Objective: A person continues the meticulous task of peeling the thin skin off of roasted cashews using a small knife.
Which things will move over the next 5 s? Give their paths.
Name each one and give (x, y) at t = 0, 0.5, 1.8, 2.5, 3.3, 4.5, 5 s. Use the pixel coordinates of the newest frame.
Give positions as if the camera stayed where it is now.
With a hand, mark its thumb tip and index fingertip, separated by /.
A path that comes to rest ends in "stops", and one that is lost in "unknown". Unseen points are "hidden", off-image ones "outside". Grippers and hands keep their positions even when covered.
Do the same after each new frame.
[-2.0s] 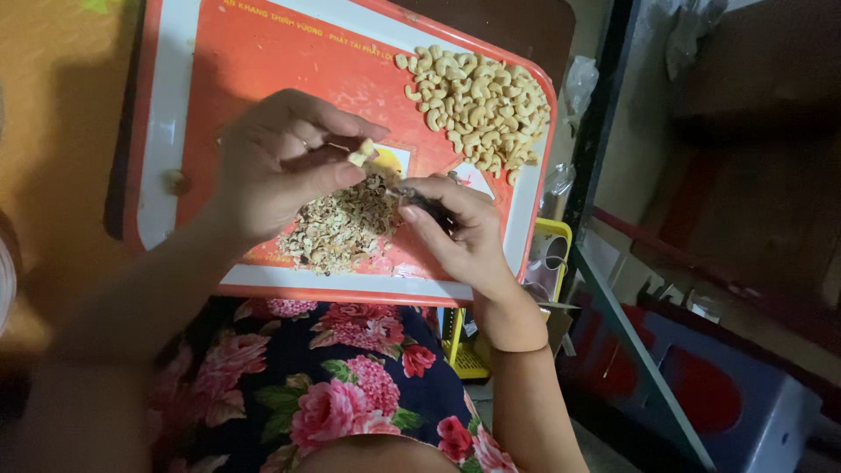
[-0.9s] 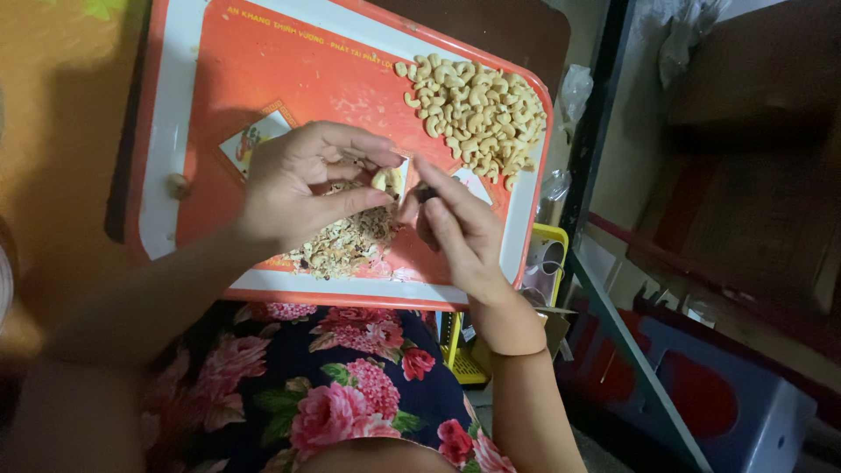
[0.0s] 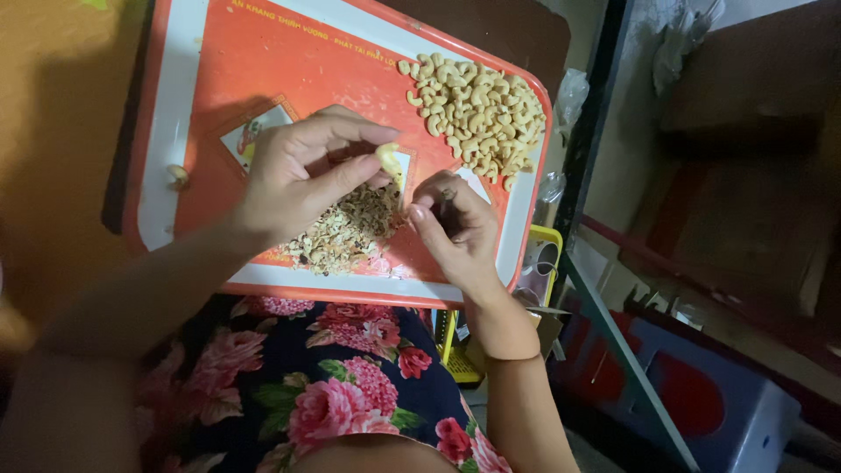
small dark-handled knife: (442, 208) (492, 173) (363, 219) (429, 201) (434, 204) (435, 185) (449, 185)
cashew with brown skin: (176, 175) (176, 175) hidden (374, 124) (424, 177) (420, 168) (419, 159)
left hand: (379, 168)/(395, 143) (386, 177)/(387, 178) (205, 155)/(173, 106) (358, 136)/(367, 101) (410, 201)/(419, 165) (412, 188)/(411, 160) (402, 172)/(408, 148)
right hand: (414, 211)/(419, 222) (485, 188)/(498, 155) (372, 242)/(362, 229) (444, 223)/(437, 175) (445, 225)/(450, 177) (442, 202)/(437, 163) (458, 203)/(448, 169)

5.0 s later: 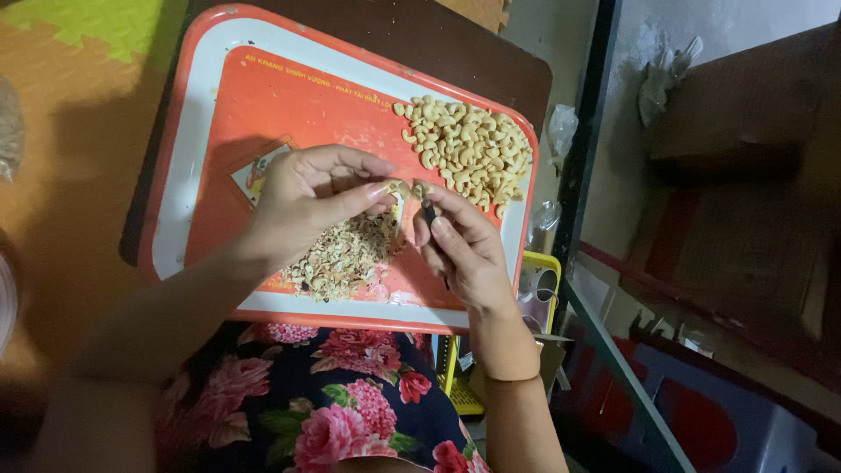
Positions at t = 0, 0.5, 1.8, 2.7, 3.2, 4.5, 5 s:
small dark-handled knife: (428, 213) (419, 230) (405, 215) (415, 236) (411, 220) (405, 229) (404, 226)
cashew with brown skin: (397, 189) (379, 170) (393, 195) (379, 157) (393, 182) (392, 203) (392, 203)
left hand: (383, 201)/(389, 179) (363, 176)/(375, 161) (386, 210)/(360, 203) (366, 170)/(379, 148) (380, 190)/(393, 176) (388, 217)/(393, 193) (395, 216)/(396, 195)
right hand: (439, 229)/(427, 198) (428, 243)/(408, 209) (415, 231)/(416, 189) (424, 248)/(408, 210) (419, 234)/(406, 194) (417, 244)/(405, 210) (410, 237)/(405, 204)

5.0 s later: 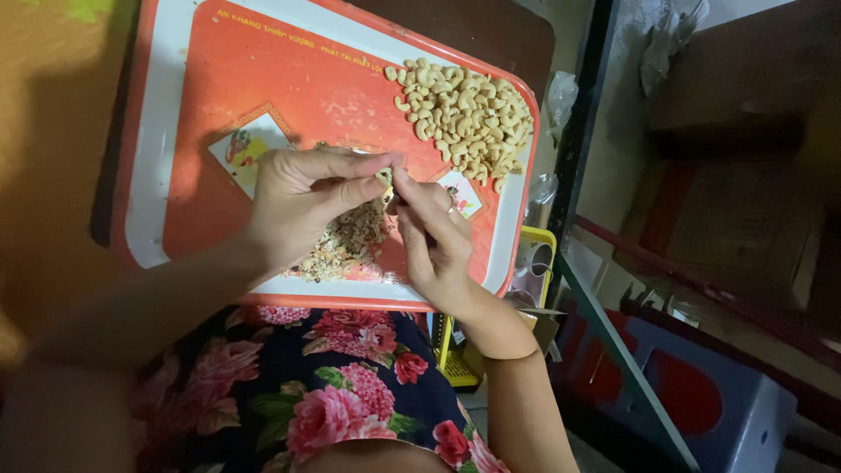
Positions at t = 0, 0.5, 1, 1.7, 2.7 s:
cashew with brown skin: (385, 177) (390, 174) (372, 161) (383, 180) (394, 197)
left hand: (388, 191)/(389, 169) (386, 182)/(384, 160) (362, 169)/(367, 148) (379, 192)/(375, 173) (388, 207)/(393, 193)
right hand: (405, 214)/(399, 178) (417, 214)/(409, 177) (409, 230)/(403, 186) (409, 227)/(400, 186) (415, 228)/(402, 199)

